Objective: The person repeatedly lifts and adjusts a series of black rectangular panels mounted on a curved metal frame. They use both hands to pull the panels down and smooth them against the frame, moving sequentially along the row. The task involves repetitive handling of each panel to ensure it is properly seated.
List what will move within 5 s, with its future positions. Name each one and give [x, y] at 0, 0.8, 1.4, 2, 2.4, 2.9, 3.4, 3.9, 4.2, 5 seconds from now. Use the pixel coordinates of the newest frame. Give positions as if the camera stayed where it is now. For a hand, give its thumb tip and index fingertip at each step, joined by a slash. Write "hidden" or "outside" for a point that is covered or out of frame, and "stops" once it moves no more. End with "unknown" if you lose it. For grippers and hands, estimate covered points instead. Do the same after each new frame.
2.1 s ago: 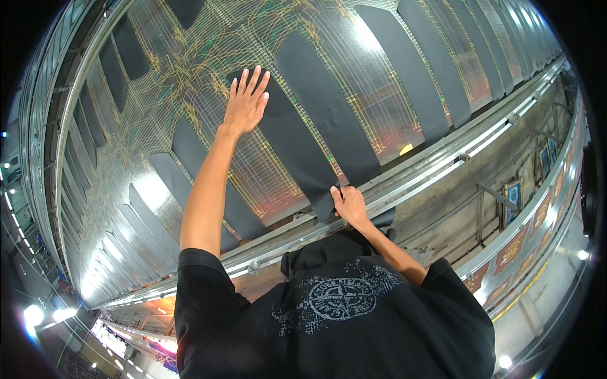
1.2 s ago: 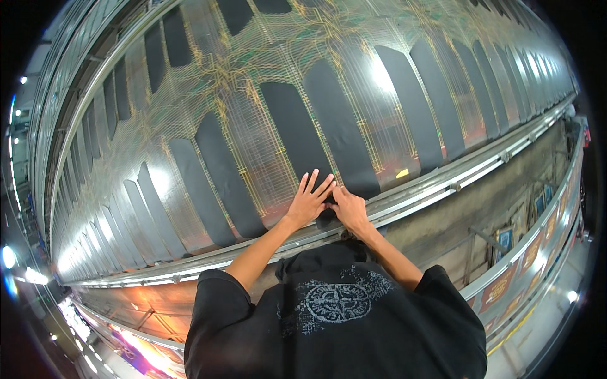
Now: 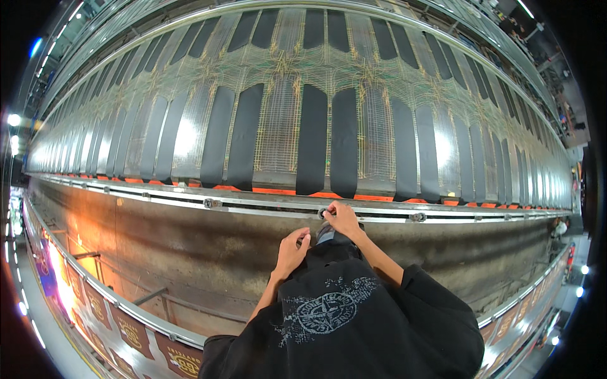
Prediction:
black fabric panel: [312, 139] [312, 139] [315, 139] [305, 126] [312, 142] [312, 142] [313, 145] [313, 143] [313, 143] [312, 132]
left hand: [308, 236]/[307, 229] [313, 152]/[312, 135] [320, 105]/[318, 91] [313, 104]/[319, 99] [313, 113]/[319, 102] [313, 114]/[320, 102] unknown
right hand: [325, 213]/[331, 211] [317, 195]/[323, 199] [316, 199]/[318, 206] [303, 147]/[306, 160] [312, 192]/[314, 205] [315, 192]/[317, 205] [315, 194]/[317, 207] [316, 193]/[316, 206] [316, 194]/[317, 206] [321, 197]/[328, 196]

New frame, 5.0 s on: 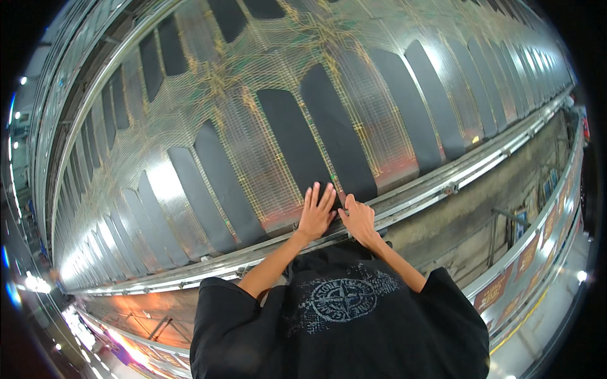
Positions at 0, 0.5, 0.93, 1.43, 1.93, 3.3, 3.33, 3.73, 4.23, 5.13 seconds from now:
left hand: [335, 212]/[333, 191] [306, 227]/[301, 216] [259, 269]/[257, 259] [223, 263]/[220, 253] [214, 193]/[205, 173] unknown
right hand: [340, 210]/[348, 205] [333, 208]/[336, 196] [325, 210]/[329, 206] [254, 244]/[261, 243] [244, 245]/[254, 242] [238, 243]/[245, 255] [238, 242]/[245, 254] [239, 242]/[245, 253] [238, 241]/[244, 254] [247, 244]/[254, 242]

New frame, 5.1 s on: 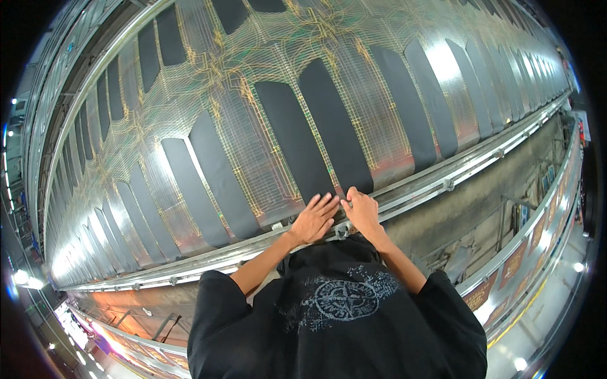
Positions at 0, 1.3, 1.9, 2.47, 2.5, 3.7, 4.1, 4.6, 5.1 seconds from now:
black fabric panel: [295, 142] [198, 194] hidden hidden hidden hidden hidden hidden hidden
left hand: [332, 224]/[337, 208] [225, 274]/[226, 267] [169, 166]/[165, 155] [171, 147]/[169, 144] [170, 149]/[168, 147] [176, 139]/[175, 137] stops
right hand: [340, 202]/[350, 199] [241, 238]/[251, 237] [221, 215]/[231, 215] [220, 218]/[232, 219] stops

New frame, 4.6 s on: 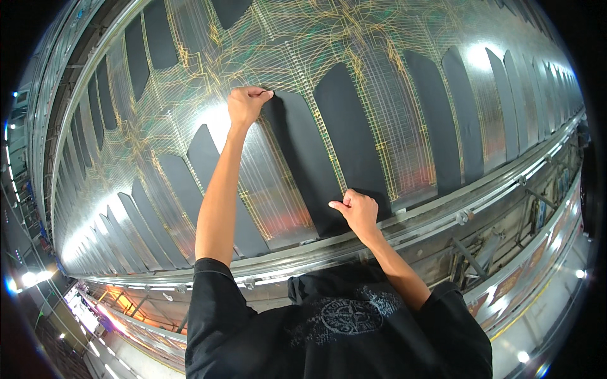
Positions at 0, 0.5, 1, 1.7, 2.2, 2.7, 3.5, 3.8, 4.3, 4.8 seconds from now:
black fabric panel: [306, 161] [308, 160] [307, 160] [306, 161] [312, 164] [304, 164] [313, 178] [315, 181] [316, 193] [318, 178]
left hand: [270, 93]/[265, 92] [270, 93]/[264, 92] [271, 92]/[264, 91] [271, 93]/[259, 85] [290, 115]/[281, 93] [333, 164]/[324, 139] [301, 124]/[296, 100] [296, 113]/[297, 90] stops
right hand: [331, 204]/[349, 206] [331, 204]/[349, 206] [331, 204]/[349, 206] [332, 204]/[349, 206] [331, 203]/[348, 205] [333, 207]/[350, 209] [342, 217]/[342, 224] [338, 227]/[343, 234] [349, 242]/[356, 253] [347, 223]/[353, 233]

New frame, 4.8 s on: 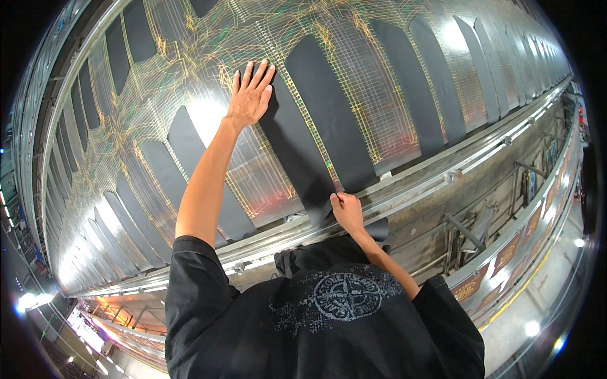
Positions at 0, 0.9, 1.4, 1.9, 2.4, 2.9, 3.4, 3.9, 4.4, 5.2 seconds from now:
black fabric panel: [296, 145] [294, 146] [283, 132] [288, 141] stops
left hand: [269, 88]/[273, 67] [269, 87]/[272, 67] [326, 189]/[325, 165] [314, 198]/[309, 179] [319, 201]/[314, 179] [252, 247]/[248, 238] [213, 247]/[201, 235] [198, 181]/[182, 160] [202, 180]/[187, 160] [188, 253]/[193, 251]
right hand: [332, 194]/[340, 204] [331, 195]/[336, 205] [333, 196]/[342, 200] [325, 194]/[329, 186] [331, 195]/[329, 184] [275, 236]/[285, 226] [241, 239]/[250, 237] [236, 239]/[243, 237] [239, 243]/[245, 243] [239, 231]/[248, 234]

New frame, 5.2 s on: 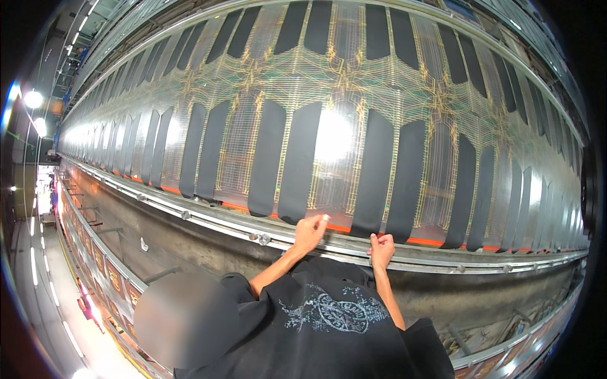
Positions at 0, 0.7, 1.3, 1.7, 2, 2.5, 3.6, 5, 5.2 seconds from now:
black fabric panel: [267, 156] [267, 156] [267, 156] [271, 155] [269, 164] [270, 179] [271, 154] stops
left hand: [326, 219]/[325, 222] [246, 180]/[248, 172] [275, 109]/[279, 97] [281, 111]/[280, 105] [271, 117]/[268, 115] [251, 140]/[250, 142] [284, 109]/[282, 106] stops
right hand: [373, 234]/[379, 241] [283, 219]/[292, 226] [272, 211]/[282, 214] [268, 209]/[279, 213] [268, 202]/[280, 210] [269, 202]/[282, 206] [270, 204]/[279, 215] stops

